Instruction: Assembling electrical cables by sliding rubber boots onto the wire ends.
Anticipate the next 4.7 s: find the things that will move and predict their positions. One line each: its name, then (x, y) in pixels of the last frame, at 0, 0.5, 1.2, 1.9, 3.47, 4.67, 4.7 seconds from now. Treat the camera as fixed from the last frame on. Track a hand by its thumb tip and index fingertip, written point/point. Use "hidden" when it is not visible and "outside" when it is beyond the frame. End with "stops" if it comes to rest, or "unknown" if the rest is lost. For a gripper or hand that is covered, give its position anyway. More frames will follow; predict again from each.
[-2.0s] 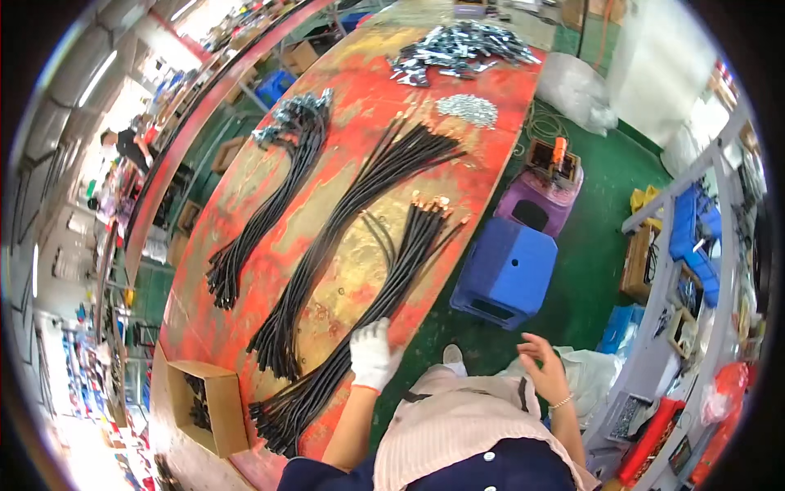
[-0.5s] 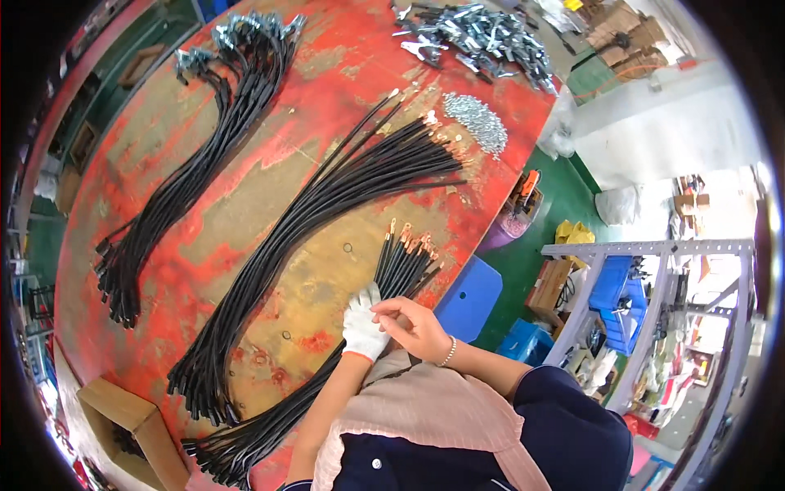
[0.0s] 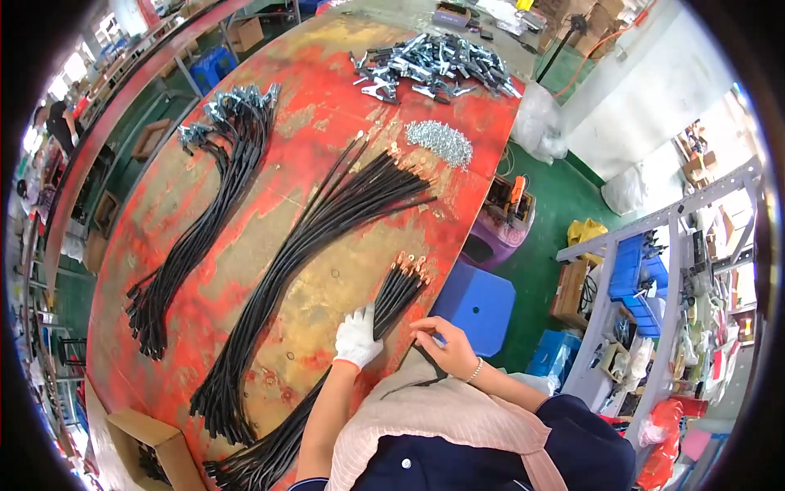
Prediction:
cardboard box of rubber boots: (152, 454) (152, 454) (152, 454) (152, 454) hidden (107, 380) (102, 362)
large bundle of black cables with copper lugs: (286, 261) (296, 254) (319, 281) (321, 281) (310, 269) stops
small bundle of black cables with copper lugs: (343, 362) (328, 357) stops
left hand: (379, 339)/(369, 305) (329, 261)/(299, 216) (350, 257)/(319, 250) (356, 251)/(328, 245) (150, 417)/(153, 423) (172, 429)/(173, 415) (170, 418)/(172, 405)
right hand: (419, 336)/(414, 326) (442, 276)/(435, 266) (394, 216)/(382, 193) (357, 229)/(345, 213) (382, 285)/(377, 264) (383, 305)/(374, 287) (384, 303)/(376, 284)

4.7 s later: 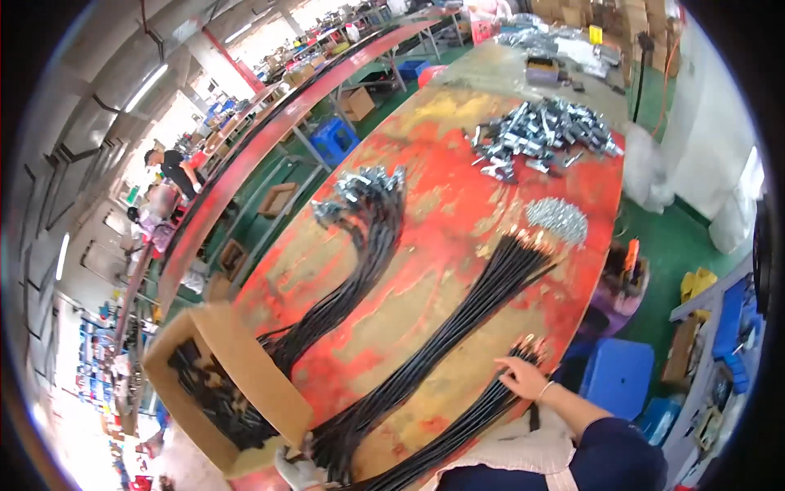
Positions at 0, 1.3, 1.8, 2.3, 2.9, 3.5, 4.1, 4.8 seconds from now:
cardboard box of rubber boots: (224, 390) (390, 221) (392, 229) (381, 232) (405, 206) stops
left hand: (280, 447)/(286, 437) (373, 282)/(369, 289) (395, 311)/(389, 316) (393, 305)/(387, 312) (376, 255)/(359, 259) (502, 310)/(479, 289) (500, 305)/(472, 288) (494, 298)/(475, 293)
right hand: (503, 379)/(499, 361) (444, 206)/(453, 209) (473, 235)/(468, 235) (451, 222)/(450, 221) (526, 261)/(520, 258) (443, 211)/(431, 199) (451, 219)/(445, 211) (429, 200)/(426, 197)

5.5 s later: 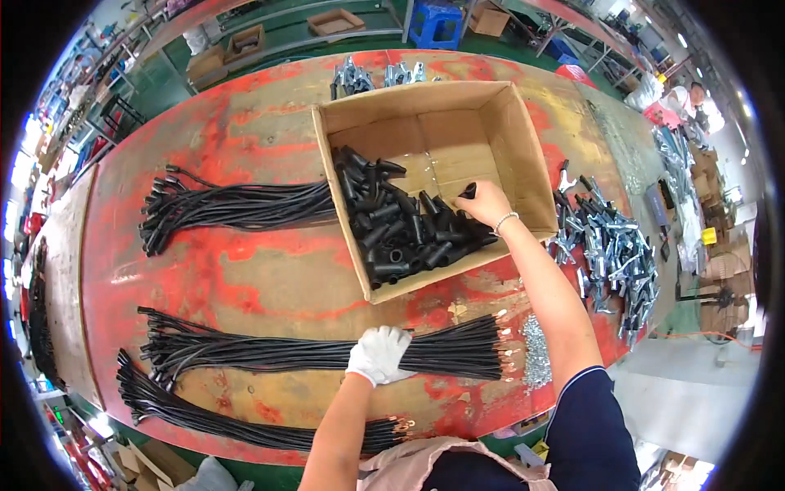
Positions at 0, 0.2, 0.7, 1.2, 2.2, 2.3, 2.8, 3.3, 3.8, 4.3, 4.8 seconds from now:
handful of black rubber boots: (470, 191) (468, 202) (476, 183) (456, 184) (448, 194) (446, 195) (459, 177) (440, 198) (421, 198) (464, 186) (469, 404)
right hand: (457, 201)/(468, 202) (452, 211)/(468, 208) (453, 192)/(458, 189) (442, 198)/(451, 184) (444, 205)/(447, 191) (442, 206)/(444, 190) (449, 184)/(455, 171) (442, 212)/(435, 196) (430, 213)/(418, 211) (450, 196)/(455, 170) (460, 405)/(457, 382)

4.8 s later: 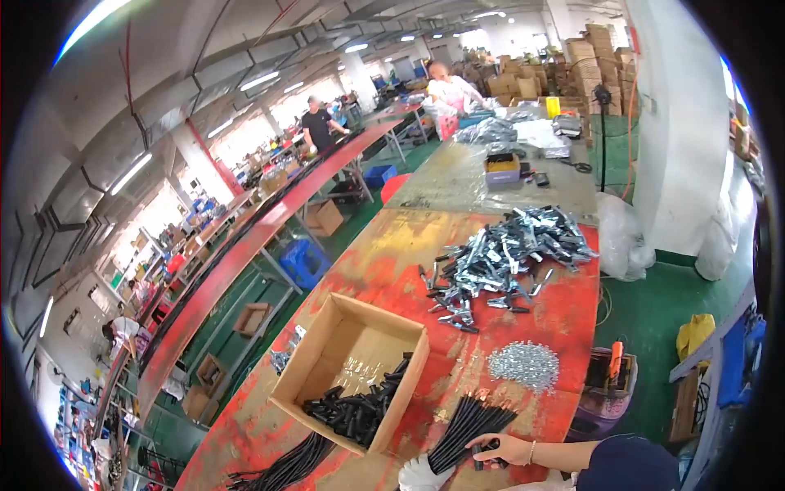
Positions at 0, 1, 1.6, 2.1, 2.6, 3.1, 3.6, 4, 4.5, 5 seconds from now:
large bundle of black cables with copper lugs: (451, 448) (451, 448) (451, 448) (451, 448) (451, 448) (451, 448) (443, 457) (448, 448) (447, 448) (438, 463)
handful of black rubber boots: (487, 450) (507, 484) (500, 488) (520, 474) outside outside (533, 435) (508, 423) (523, 433) (532, 462)
left hand: (450, 469)/(425, 457) outside/(484, 490) outside outside outside/(417, 474) outside/(407, 481) (467, 462)/(434, 438) (454, 457)/(436, 444) (458, 455)/(441, 446) (454, 454)/(443, 445)
right hand: (475, 457)/(466, 449) outside/(494, 472) outside (502, 485)/(511, 477) outside (540, 480)/(539, 475) (523, 430)/(520, 431) (503, 422)/(494, 422) (515, 435)/(514, 435) (523, 460)/(522, 459)

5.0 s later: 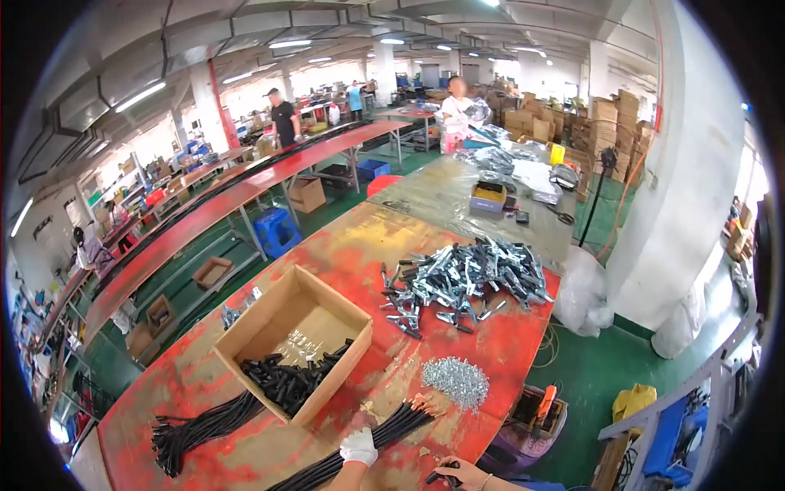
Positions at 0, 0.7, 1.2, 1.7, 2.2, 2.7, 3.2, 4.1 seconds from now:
large bundle of black cables with copper lugs: (357, 450) (348, 421) (352, 367) (364, 377) (376, 391) (376, 394) (373, 382) (375, 383)
handful of black rubber boots: (445, 473) (412, 461) (374, 456) (420, 423) (432, 396) (431, 395) (402, 424) (424, 371)
left hand: (373, 446)/(365, 435) (377, 442)/(365, 432) (364, 445)/(351, 420) (362, 448)/(358, 440) (353, 456)/(355, 447) (358, 460)/(359, 449) (357, 448)/(354, 436) (354, 448)/(350, 437)
right hand: (436, 468)/(436, 467) (399, 462)/(400, 462) (363, 460)/(361, 456) (409, 422)/(409, 421) (430, 388)/(431, 385) (429, 383)/(431, 384) (383, 431)/(390, 422) (421, 361)/(419, 356)

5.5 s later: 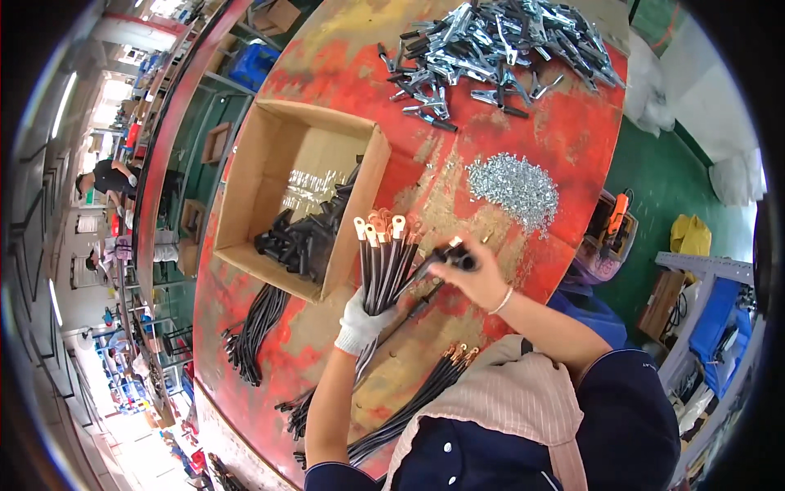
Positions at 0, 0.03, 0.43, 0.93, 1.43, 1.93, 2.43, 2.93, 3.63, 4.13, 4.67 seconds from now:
handful of black rubber boots: (456, 258) (451, 264) (472, 265) (472, 224) (466, 221) (439, 252) (430, 281) (454, 288) (464, 203) (460, 206) (423, 285)
right hand: (436, 269)/(441, 246) (428, 281)/(432, 258) (464, 258)/(460, 247) (467, 216)/(461, 206) (456, 218)/(456, 207) (419, 270)/(418, 244) (415, 292)/(415, 282) (452, 301)/(451, 288) (457, 198)/(455, 185) (451, 204)/(450, 190) (409, 299)/(421, 272)

